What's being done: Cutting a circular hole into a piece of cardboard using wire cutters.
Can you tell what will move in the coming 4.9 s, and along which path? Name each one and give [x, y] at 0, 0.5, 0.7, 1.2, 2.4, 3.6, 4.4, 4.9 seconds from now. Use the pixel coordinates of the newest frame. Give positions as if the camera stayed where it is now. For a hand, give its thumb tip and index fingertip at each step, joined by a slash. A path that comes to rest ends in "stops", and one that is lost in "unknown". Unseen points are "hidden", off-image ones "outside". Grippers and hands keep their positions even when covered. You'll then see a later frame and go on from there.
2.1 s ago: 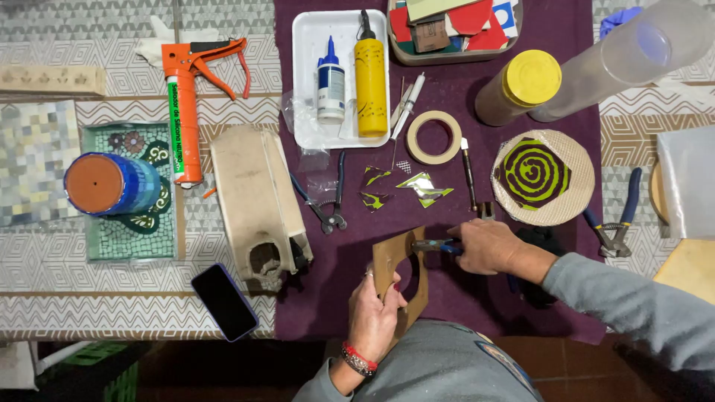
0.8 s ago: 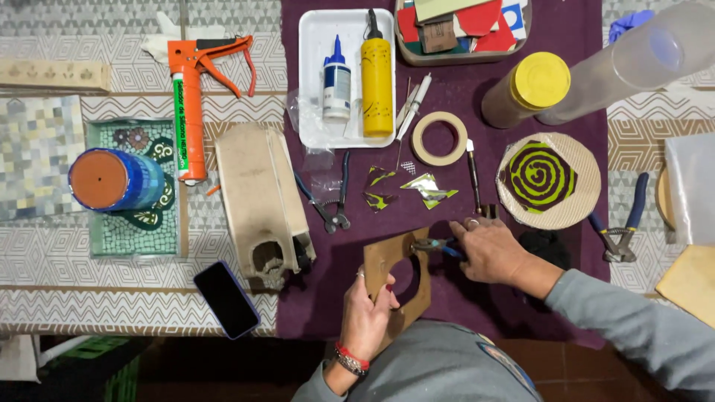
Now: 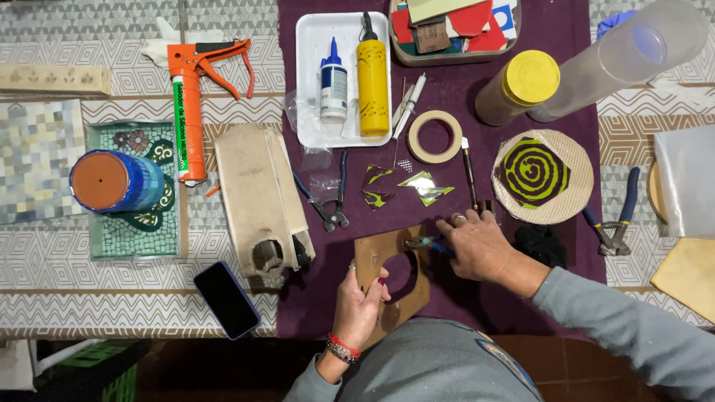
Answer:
right hand: [460, 259]/[443, 219] [454, 250]/[447, 226] [453, 252]/[450, 231] [454, 247]/[450, 234] [460, 234]/[450, 223] [462, 230]/[444, 212] [458, 250]/[452, 223] [457, 241]/[454, 225]

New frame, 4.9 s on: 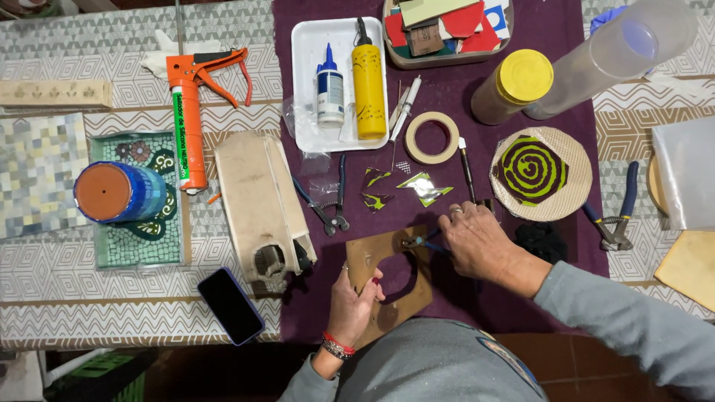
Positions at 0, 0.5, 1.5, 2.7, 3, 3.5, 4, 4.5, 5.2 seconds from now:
small blue-handled wire cutters: [429, 241] [427, 239] [428, 241] [437, 236] [444, 243] [431, 244] stops
right hand: [460, 243]/[456, 227] [452, 242]/[453, 223] [456, 244]/[450, 222] [473, 246]/[462, 219] [469, 260]/[465, 232] [460, 247]/[449, 220] [455, 243]/[448, 222] [449, 236]/[445, 223] [454, 244]/[447, 214]

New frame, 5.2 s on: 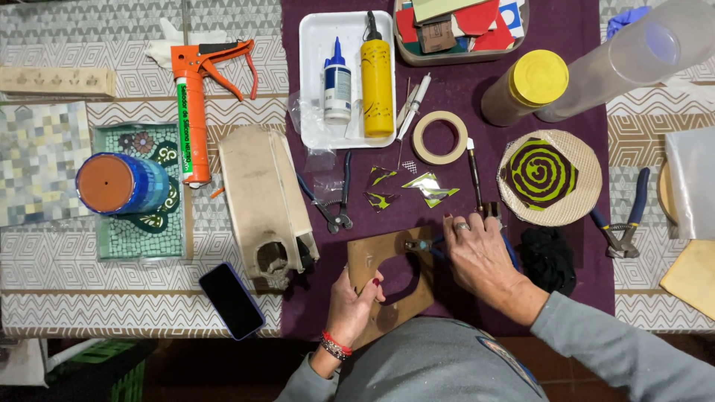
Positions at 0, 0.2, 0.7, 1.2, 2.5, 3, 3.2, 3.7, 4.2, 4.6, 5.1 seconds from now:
brown board with oval hole: [390, 280] [392, 279] [393, 279] [394, 279] [387, 280] [383, 269] [385, 262] [398, 253] [397, 268] stops
small blue-handled wire cutters: [432, 246] [433, 245] [433, 244] [435, 243] [445, 226] [446, 233] [440, 224] stops
large nippers with blue and yellow handles: [623, 223] [623, 223] [623, 223] [623, 223] [623, 223] [623, 223] [623, 223] [616, 213] [626, 244] [525, 292] [512, 277]
left hand: [373, 286]/[378, 277] [375, 284]/[381, 278] [379, 285]/[384, 277] [381, 285]/[387, 277] [369, 287]/[372, 278] [356, 271]/[357, 263] [359, 267]/[360, 257] [381, 263]/[379, 251] [386, 273]/[381, 261] [371, 268]/[369, 255] [377, 273]/[376, 262]
right hand: [458, 243]/[452, 212] [458, 245]/[454, 211] [453, 239]/[459, 223] [464, 254]/[456, 215] [454, 246]/[467, 225] [442, 255]/[472, 228] [579, 220]/[597, 204] [629, 243]/[673, 227] [664, 254]/[692, 249] [541, 261]/[536, 251] [548, 320]/[503, 284]

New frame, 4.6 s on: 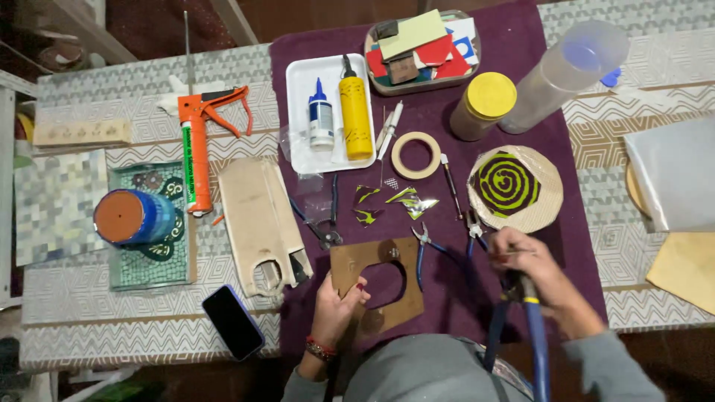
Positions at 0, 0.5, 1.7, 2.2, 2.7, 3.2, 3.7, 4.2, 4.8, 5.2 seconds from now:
large nippers with blue and yellow handles: [517, 307] [497, 291] [439, 250] [440, 251] [436, 252] [435, 252] [436, 250] [442, 257] [473, 233] [470, 205]
left hand: [358, 287]/[356, 275] [364, 291]/[361, 281] [366, 295]/[368, 281] [365, 296]/[369, 284] [369, 296]/[374, 283] [371, 294]/[376, 288] [371, 293]/[376, 286] [360, 293]/[362, 288] [346, 287]/[346, 286] [349, 287]/[351, 281]
right hand: [508, 264]/[502, 255] [506, 311]/[467, 283] [471, 234]/[454, 212] [476, 249]/[463, 215] [474, 266]/[451, 210] [459, 257]/[449, 207] [467, 258]/[450, 210] [471, 277]/[467, 230] [471, 262]/[491, 230] [458, 232]/[488, 206]

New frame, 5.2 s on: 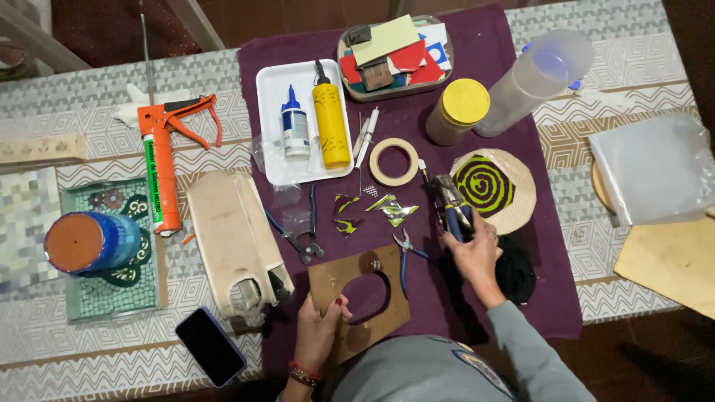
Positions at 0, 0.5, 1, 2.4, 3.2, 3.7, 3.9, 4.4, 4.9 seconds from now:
brown board with oval hole: [359, 299] [357, 297] [356, 298] [348, 297] [352, 298] [364, 298] [365, 296] [350, 288] [361, 260]
small blue-handled wire cutters: [410, 254] [410, 254] [410, 254] [402, 252] [429, 247] [418, 259] [409, 260] [395, 262] [405, 293]
large nippers with blue and yellow handles: [455, 209] [553, 209] [474, 238] [398, 158] stops
left hand: [339, 303]/[340, 296] [335, 303]/[337, 297] [329, 293]/[339, 299] [327, 293]/[334, 295] [365, 332]/[372, 319] [353, 321]/[363, 309] [343, 303]/[350, 287] [308, 305]/[314, 291] [344, 275]/[335, 246]
right hand: [445, 237]/[472, 210] [525, 223]/[566, 218] [468, 261]/[490, 235] [394, 279]/[426, 244] [420, 270]/[425, 270] [410, 283]/[409, 272] [404, 284]/[403, 274] [394, 282]/[392, 278] [429, 312]/[420, 277]

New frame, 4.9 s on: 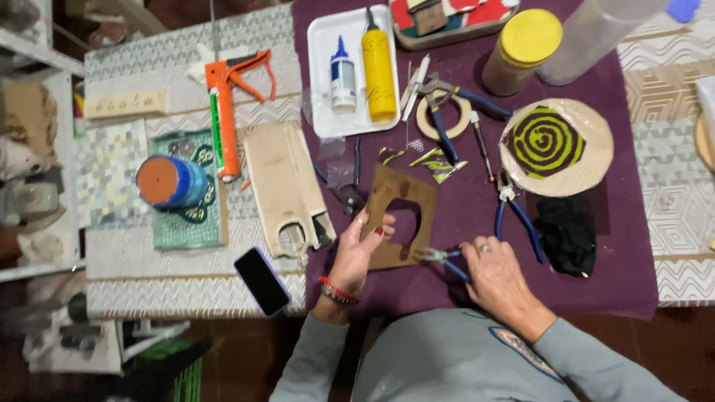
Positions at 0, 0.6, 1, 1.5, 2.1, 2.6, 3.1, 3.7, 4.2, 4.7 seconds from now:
left hand: [380, 231]/[374, 204] [388, 236]/[387, 204] [390, 238]/[389, 206] [392, 240]/[391, 206] [394, 241]/[391, 204] [393, 245]/[393, 207] [390, 245]/[393, 210] [389, 245]/[388, 207] stops
right hand: [471, 283]/[463, 245] [472, 275]/[453, 243] [465, 264]/[452, 246] [466, 276]/[458, 246] [456, 282]/[456, 270] [461, 278]/[458, 267] [467, 255]/[449, 243] [451, 279]/[458, 282] [458, 276]/[457, 266] [466, 253]/[456, 246]

